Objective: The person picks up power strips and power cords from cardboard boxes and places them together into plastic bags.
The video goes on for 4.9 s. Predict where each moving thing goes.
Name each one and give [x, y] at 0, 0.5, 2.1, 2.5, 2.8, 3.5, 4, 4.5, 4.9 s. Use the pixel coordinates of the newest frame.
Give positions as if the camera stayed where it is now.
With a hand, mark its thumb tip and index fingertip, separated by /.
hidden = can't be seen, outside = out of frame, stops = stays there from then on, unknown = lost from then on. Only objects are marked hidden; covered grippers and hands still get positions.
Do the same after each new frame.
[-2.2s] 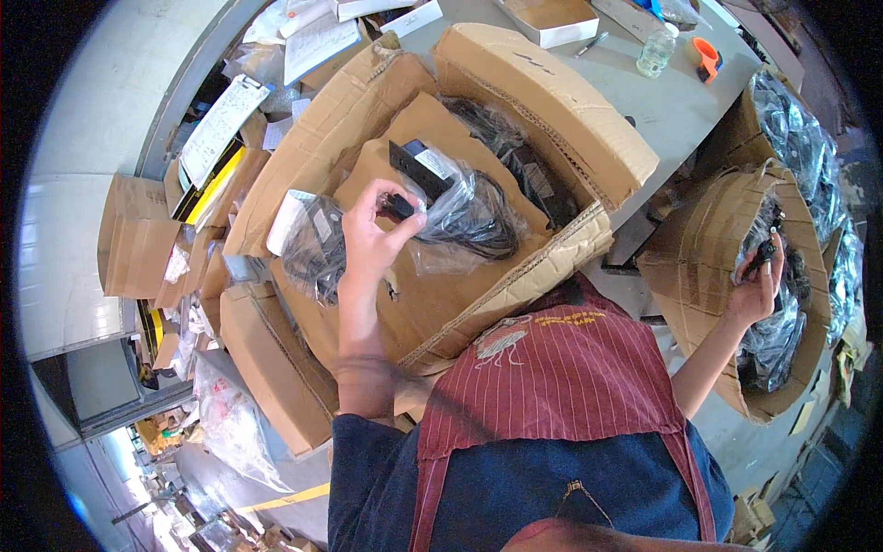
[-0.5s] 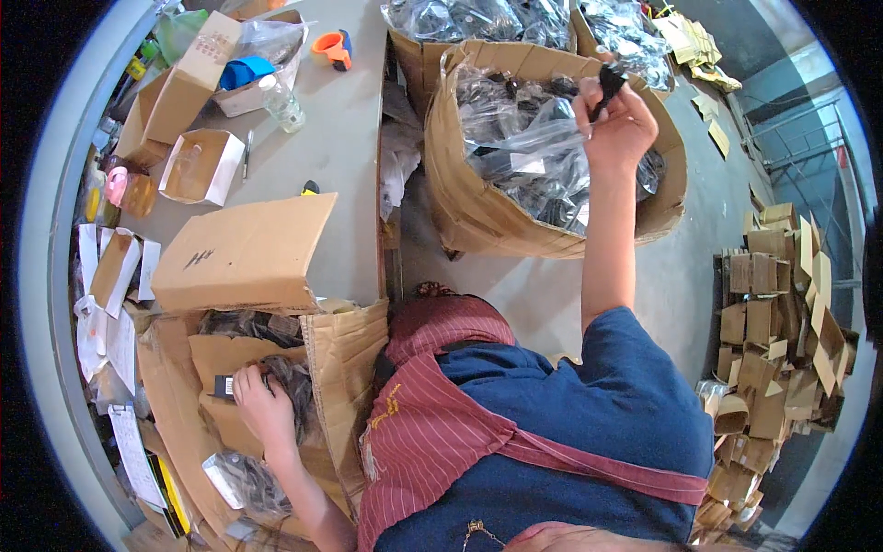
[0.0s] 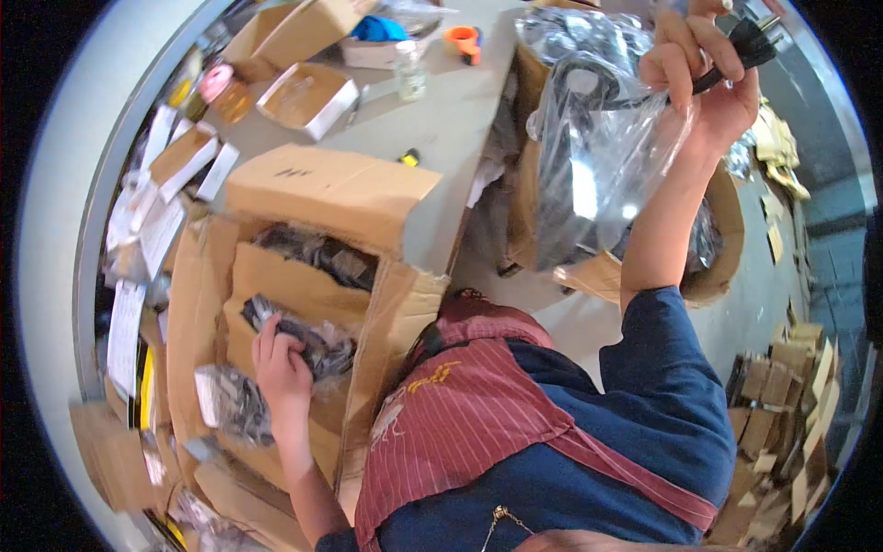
black power strip with cord in clear plastic bag: [590, 166] [306, 292] [305, 297] [298, 318] [331, 306] [312, 315] [306, 306] [311, 295] [311, 299]
left hand: [288, 352]/[293, 348] [309, 356]/[312, 352] [318, 299]/[337, 287] [339, 292]/[359, 281] [336, 297]/[353, 289] [347, 330]/[348, 303] [326, 332]/[333, 305] [320, 338]/[328, 315] [318, 340]/[325, 318]
right hand: [756, 74]/[720, 13] outside/[166, 20] [284, 197]/[232, 194] [289, 266]/[231, 251] [277, 295]/[243, 263] [301, 369]/[267, 347] [300, 360]/[285, 348] [312, 383]/[308, 378] [315, 403]/[313, 394]

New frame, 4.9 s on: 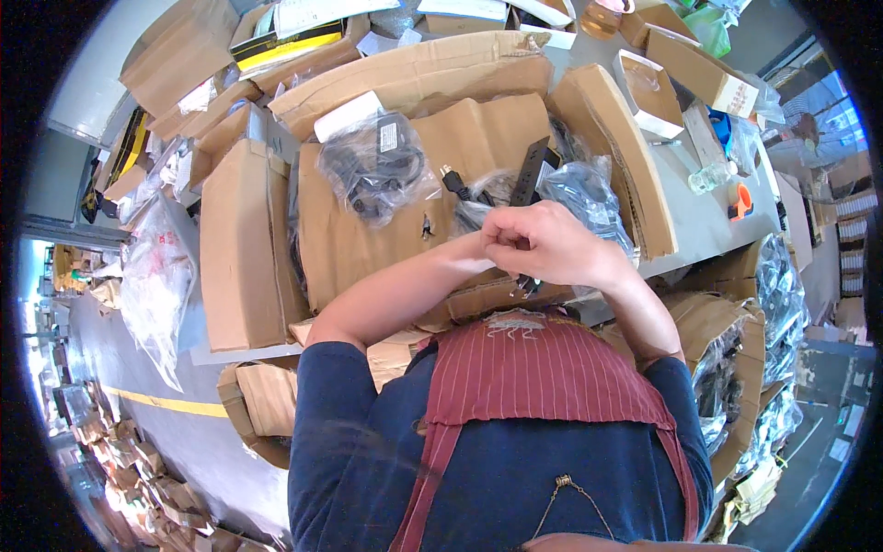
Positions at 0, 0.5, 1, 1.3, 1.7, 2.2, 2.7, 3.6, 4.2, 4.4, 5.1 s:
black power strip with cord in clear plastic bag: [510, 188] [510, 188] [510, 188] [510, 188] [510, 188] [510, 188] [510, 188] [510, 188] [539, 202] [542, 202] [569, 240]
black power strip with cord in clear plastic bag: [582, 200] [587, 205] [591, 200] [591, 214] [578, 208] [592, 219] [590, 213] [602, 200] [601, 202] [607, 203] [608, 169]
left hand: [543, 220]/[567, 218] [544, 220]/[567, 218] [561, 219]/[582, 218] [587, 205]/[603, 204] [584, 204]/[593, 218] [591, 216]/[598, 225] [576, 218]/[588, 225] [518, 151]/[519, 136] [535, 196]/[528, 162] [537, 193]/[532, 159] [560, 152]/[560, 129]
right hand: [494, 249]/[497, 241] [490, 244]/[494, 236] [495, 236]/[504, 226] [536, 193]/[539, 179] [600, 209]/[599, 179] [615, 252]/[597, 201] [573, 263]/[570, 204] [617, 216]/[620, 195] [606, 214]/[624, 176] [637, 190]/[639, 181] [688, 179]/[668, 156]

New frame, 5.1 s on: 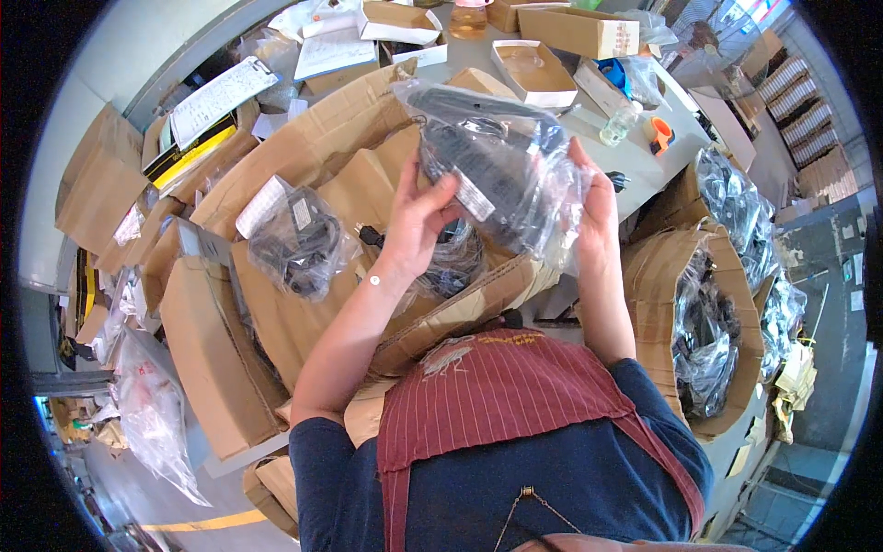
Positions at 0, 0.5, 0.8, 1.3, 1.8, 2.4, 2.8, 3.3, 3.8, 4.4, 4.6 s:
black power strip with cord in clear plastic bag: [497, 168] [471, 181] [478, 212] [498, 189] [451, 189] [457, 208] [447, 217] [460, 260] [459, 249] [497, 191] [475, 194]
left hand: [444, 175]/[442, 150] [418, 179]/[437, 182] [443, 186]/[462, 194] [439, 170]/[472, 221] [445, 176]/[427, 147] [407, 164]/[403, 163] [396, 160]/[396, 170] [461, 206]/[460, 210] [404, 179]/[416, 165] [471, 222]/[463, 213] [464, 250]/[459, 239]
right hand: [578, 142]/[549, 130] [510, 197]/[517, 160] [496, 228]/[501, 173] [486, 221]/[499, 171] [449, 230]/[476, 177] [473, 187]/[465, 186] [456, 216]/[447, 207] [472, 251]/[463, 243] [460, 226]/[448, 230] [507, 155]/[482, 165] [509, 151]/[480, 168]

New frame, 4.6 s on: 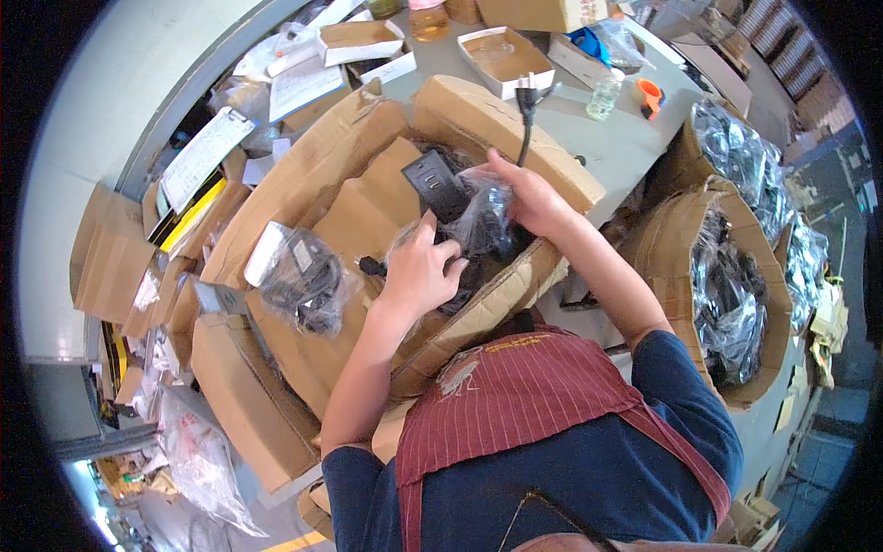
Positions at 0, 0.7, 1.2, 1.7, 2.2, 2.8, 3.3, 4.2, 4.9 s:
black power strip with cord in clear plastic bag: [448, 273] [448, 273] [433, 245] [441, 238] [441, 238] [441, 238] [441, 238] [429, 256] [453, 262]
black power strip with cord in clear plastic bag: [465, 204] [491, 217] [509, 198] [497, 201] [519, 189] [507, 186] [514, 179] [500, 190] [532, 177]
left hand: [464, 262]/[457, 252] [462, 273]/[472, 270] [433, 218]/[419, 216] [443, 203]/[445, 217] [512, 250]/[479, 202] [460, 250]/[454, 204] [489, 271]/[512, 236] [402, 222]/[405, 219] [449, 229]/[462, 218]
right hand: [492, 152]/[466, 175] [488, 213]/[462, 191] [548, 132]/[505, 140] [512, 135]/[480, 160] [550, 206]/[474, 159] [508, 158]/[489, 156] [506, 155]/[497, 159] [525, 203]/[477, 161] [563, 182]/[502, 139]

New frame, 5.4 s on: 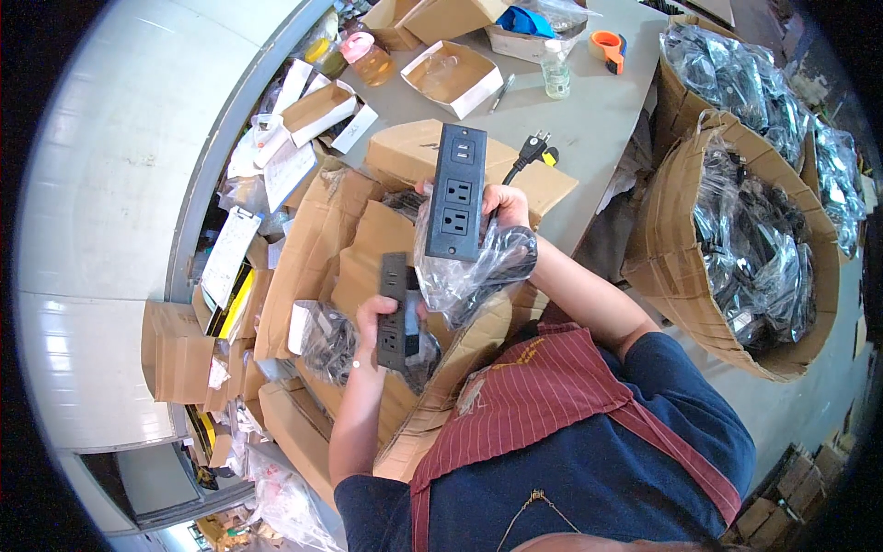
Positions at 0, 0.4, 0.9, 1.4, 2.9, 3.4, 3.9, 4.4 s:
black power strip with cord in clear plastic bag: [400, 324] [355, 302] [329, 283] [317, 279] [329, 294] [354, 284] [366, 281] [361, 288]
black power strip with cord in clear plastic bag: [462, 214] [445, 221] [359, 251] [363, 239] [348, 264] [380, 258] [388, 250] [391, 256]
left hand: [385, 301]/[413, 299] [316, 283]/[346, 266] [308, 269]/[305, 254] [348, 259]/[322, 234] [334, 254]/[344, 242] [344, 247]/[356, 233] [356, 243]/[381, 233] [357, 245]/[376, 234]
right hand: [493, 202]/[421, 185] [462, 212]/[428, 198] [375, 272]/[363, 209] [378, 262]/[365, 198] [461, 345]/[397, 360] [413, 286]/[310, 275] [418, 283]/[326, 262] [420, 281]/[329, 263]

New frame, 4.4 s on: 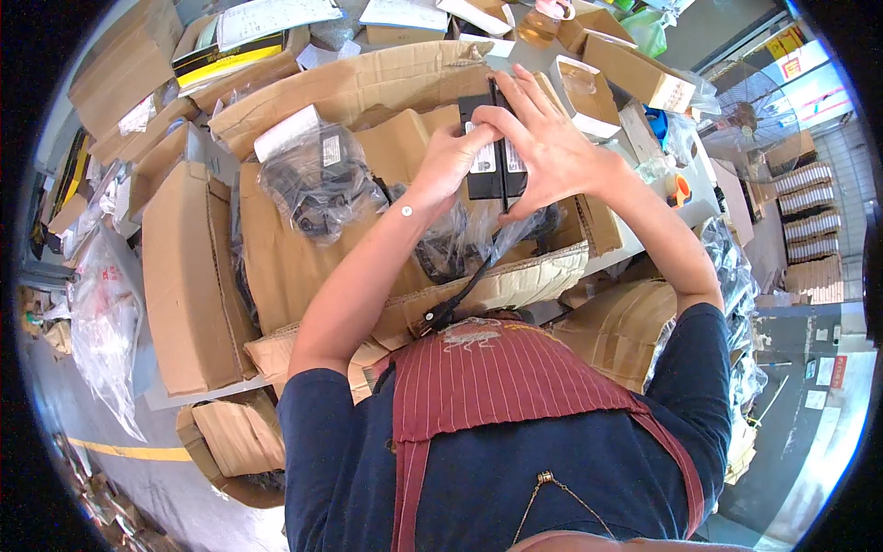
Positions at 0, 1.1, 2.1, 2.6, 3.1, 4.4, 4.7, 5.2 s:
black power strip with cord in clear plastic bag: [480, 159] [481, 163] [490, 166] [496, 177] [496, 179] [495, 170] [481, 154] [457, 146]
black power strip with cord in clear plastic bag: [515, 163] [512, 171] [525, 178] [536, 187] [537, 193] [537, 180] [520, 162] [502, 150]
left hand: [495, 124]/[499, 134] [497, 134]/[500, 141] [517, 158]/[511, 141] [526, 185]/[523, 157] [526, 185]/[524, 161] [527, 192]/[521, 161] [519, 172]/[508, 143] [484, 142]/[467, 118]
right hand: [510, 203]/[479, 110] [503, 214]/[481, 114] [532, 220]/[516, 114] [527, 165]/[537, 108] [522, 163]/[538, 116] [523, 267]/[505, 253] [527, 249]/[517, 216] [506, 216]/[498, 198]

